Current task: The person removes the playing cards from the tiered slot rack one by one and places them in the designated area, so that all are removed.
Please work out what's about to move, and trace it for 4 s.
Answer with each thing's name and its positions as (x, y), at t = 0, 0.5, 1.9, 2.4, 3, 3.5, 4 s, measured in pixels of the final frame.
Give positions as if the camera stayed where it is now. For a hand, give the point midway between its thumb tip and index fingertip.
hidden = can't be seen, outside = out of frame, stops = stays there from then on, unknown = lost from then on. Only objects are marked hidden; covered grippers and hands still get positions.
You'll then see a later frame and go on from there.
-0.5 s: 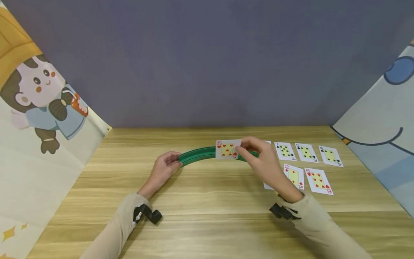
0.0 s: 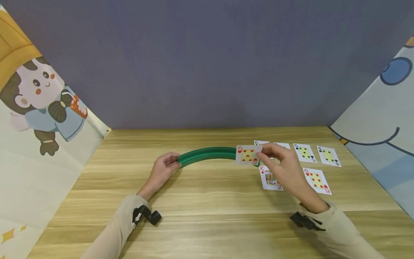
five of hearts playing card: (248, 155) (268, 160) (321, 165) (331, 168) (339, 179) stops
right hand: (260, 155) (281, 161) (335, 162) (343, 166) (355, 177) (356, 180) (358, 180)

